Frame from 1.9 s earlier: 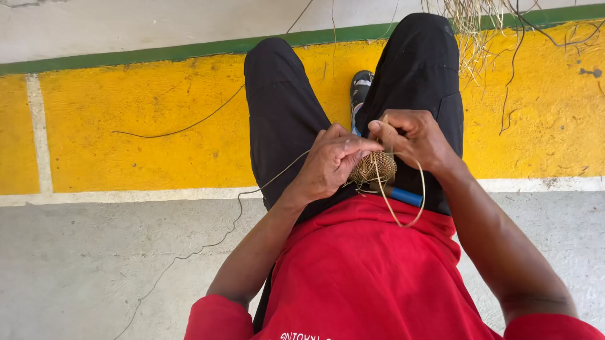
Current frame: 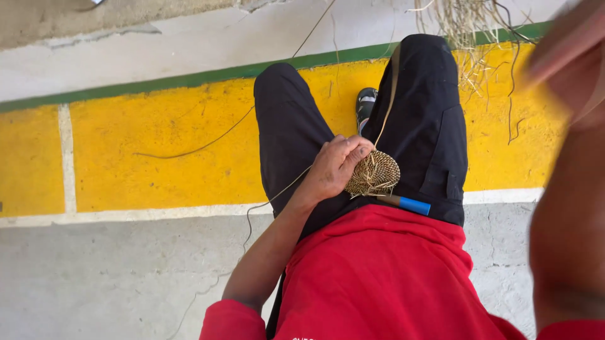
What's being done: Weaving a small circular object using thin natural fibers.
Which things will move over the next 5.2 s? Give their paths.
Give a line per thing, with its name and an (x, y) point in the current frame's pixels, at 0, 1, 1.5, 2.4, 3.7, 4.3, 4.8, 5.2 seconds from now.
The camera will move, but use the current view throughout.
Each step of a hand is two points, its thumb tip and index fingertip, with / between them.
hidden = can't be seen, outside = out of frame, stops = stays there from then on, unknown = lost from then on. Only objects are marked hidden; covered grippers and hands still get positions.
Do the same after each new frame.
small round woven fiber disc: (372, 173) (379, 174) (378, 174) (374, 177) (379, 180) (373, 176) (387, 182) (384, 176)
long pale fiber strand: (395, 61) (364, 98) (332, 85) (335, 84) (405, 117) (415, 110) (400, 103) (392, 167)
left hand: (369, 146)/(372, 149) (381, 166)/(384, 154) (382, 167)/(385, 152) (375, 163)/(387, 146) (378, 164)/(376, 162) (371, 164)/(378, 157) (384, 170)/(392, 165) (382, 161)/(390, 157)
right hand: (463, 72)/(471, 41) (394, 165)/(399, 157) (389, 166)/(393, 161) (388, 166)/(391, 162) (389, 145)/(388, 145) (393, 154)/(390, 152) (411, 33)/(420, 46) (387, 129)/(394, 137)

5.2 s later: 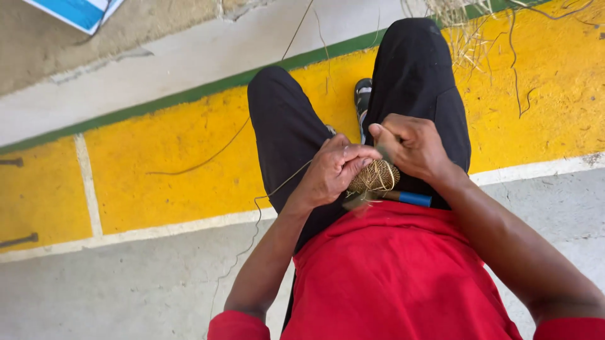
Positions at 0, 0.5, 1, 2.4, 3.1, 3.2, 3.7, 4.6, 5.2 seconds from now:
awl with blue and brown handle: (405, 196) (405, 196) (405, 196) (405, 196) (405, 196) (405, 196) (396, 205) (397, 191) (396, 196)
long pale fiber strand: (382, 166) (372, 90) (374, 53) (304, 106) (314, 109) (306, 120) (290, 156) (315, 149) (306, 160)
left hand: (369, 162)/(377, 157) (369, 163)/(376, 160) (360, 148)/(361, 151) (358, 163)/(367, 149) (359, 164)/(365, 152) (360, 164)/(365, 154) (368, 169)/(354, 162) (368, 174)/(355, 167) (371, 187)/(362, 180)
right hand: (371, 130)/(380, 135) (371, 18)/(391, 39) (414, 89)/(417, 77) (375, 169)/(379, 161) (370, 171)/(374, 164) (371, 171)/(376, 163) (404, 219)/(398, 212) (400, 194)/(407, 190) (397, 203)/(403, 197)

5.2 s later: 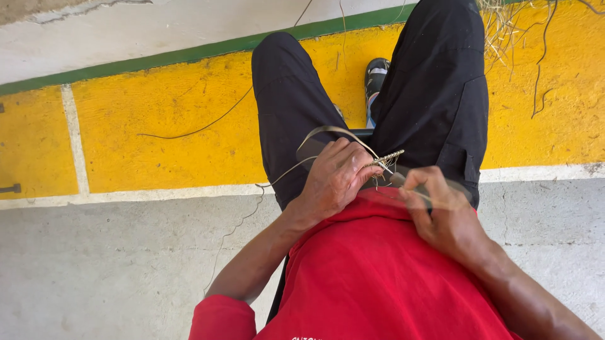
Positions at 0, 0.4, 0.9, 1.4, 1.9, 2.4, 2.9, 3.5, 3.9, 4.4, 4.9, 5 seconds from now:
small round woven fiber disc: (381, 160) (378, 156) (377, 159) (375, 158) (377, 160) (379, 161) (378, 159) (380, 161) (383, 158) (374, 155) (366, 161) (366, 160)
awl with blue and brown handle: (404, 183) (407, 179) (404, 183) (407, 183) (406, 185) (402, 186) (401, 186) (399, 189) (393, 184) (407, 193) (390, 197) (390, 197)
long pale fiber strand: (312, 135) (292, 156) (289, 171) (293, 167) (402, 98) (311, 149) (294, 164) (309, 135) (402, 92) (309, 120) (305, 102) (303, 110)
left hand: (380, 172)/(372, 164) (381, 163)/(363, 155) (382, 168)/(367, 158) (381, 166)/(360, 158) (381, 175)/(361, 162) (383, 173)/(363, 163) (380, 169)/(369, 156) (384, 169)/(372, 154) (382, 168)/(377, 156) (374, 158)/(361, 142) (374, 164)/(361, 150) (374, 165)/(361, 151)
right hand: (406, 191)/(413, 186) (413, 185)/(417, 179) (408, 187)/(415, 179) (412, 187)/(415, 184) (415, 179)/(414, 178) (404, 190)/(411, 187) (403, 195)/(409, 185) (401, 196)/(406, 187) (399, 187)/(405, 180) (413, 193)/(417, 190) (388, 159)/(392, 153) (388, 160)/(392, 153)

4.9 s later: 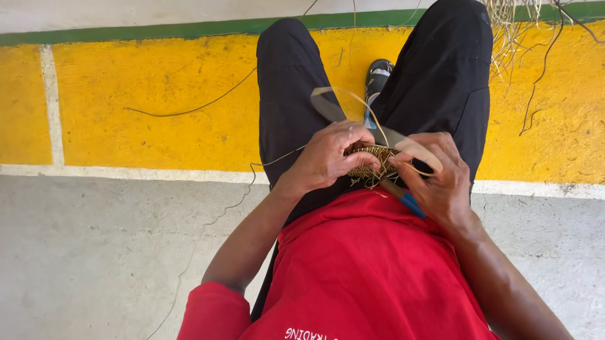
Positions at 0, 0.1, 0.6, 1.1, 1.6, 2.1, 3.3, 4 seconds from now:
small round woven fiber disc: (372, 161) (372, 161) (372, 163) (369, 167) (381, 183) (379, 179) (373, 173) (383, 175)
long pale fiber strand: (317, 94) (314, 103) (302, 115) (301, 133) (343, 273) (407, 222) (435, 183) (451, 184)
left hand: (379, 165)/(367, 149) (380, 167)/(368, 151) (379, 166)/(366, 152) (378, 180)/(371, 165) (377, 188)/(375, 178) (373, 186)/(368, 178) (383, 179)/(355, 175) (377, 168)/(386, 162)
right hand: (394, 162)/(400, 156) (394, 162)/(400, 156) (389, 169)/(396, 162) (391, 172)/(393, 165) (386, 178)/(380, 174) (403, 158)/(400, 145) (390, 184)/(391, 172) (402, 163)/(398, 151)

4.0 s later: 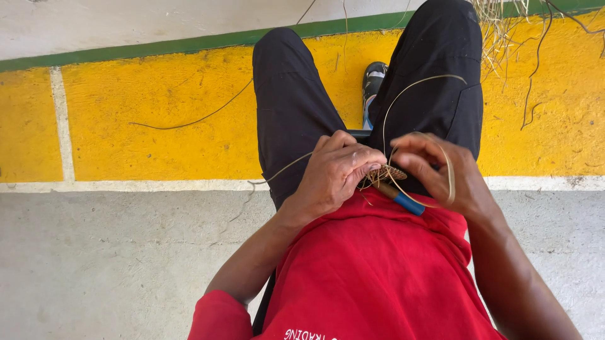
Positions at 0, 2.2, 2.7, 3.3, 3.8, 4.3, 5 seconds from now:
small round woven fiber disc: (381, 173) (379, 158) (382, 161) stops
long pale fiber strand: (450, 179) hidden (352, 130) (436, 45) (419, 130) (488, 76) (425, 178)
left hand: (375, 166)/(383, 159) (378, 138)/(386, 134) (382, 137)/(390, 135) (384, 132)/(392, 133) (385, 141)/(396, 137) (382, 142)/(396, 137) (380, 149)/(398, 137)

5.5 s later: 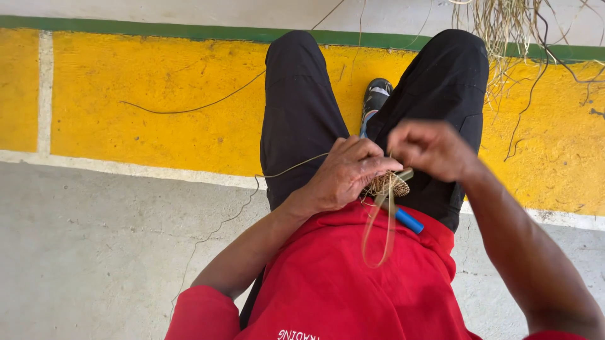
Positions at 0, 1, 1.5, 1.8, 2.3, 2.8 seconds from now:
long pale fiber strand: (376, 264) (439, 92) (442, 86) (444, 81) (448, 72) (448, 84)
left hand: (381, 177)/(402, 168) (387, 176)/(404, 173) (387, 180)/(400, 178) (386, 162)/(392, 160) (388, 161)/(397, 156) (388, 160)/(396, 156)
right hand: (406, 143)/(400, 137) outside/(486, 30) unknown

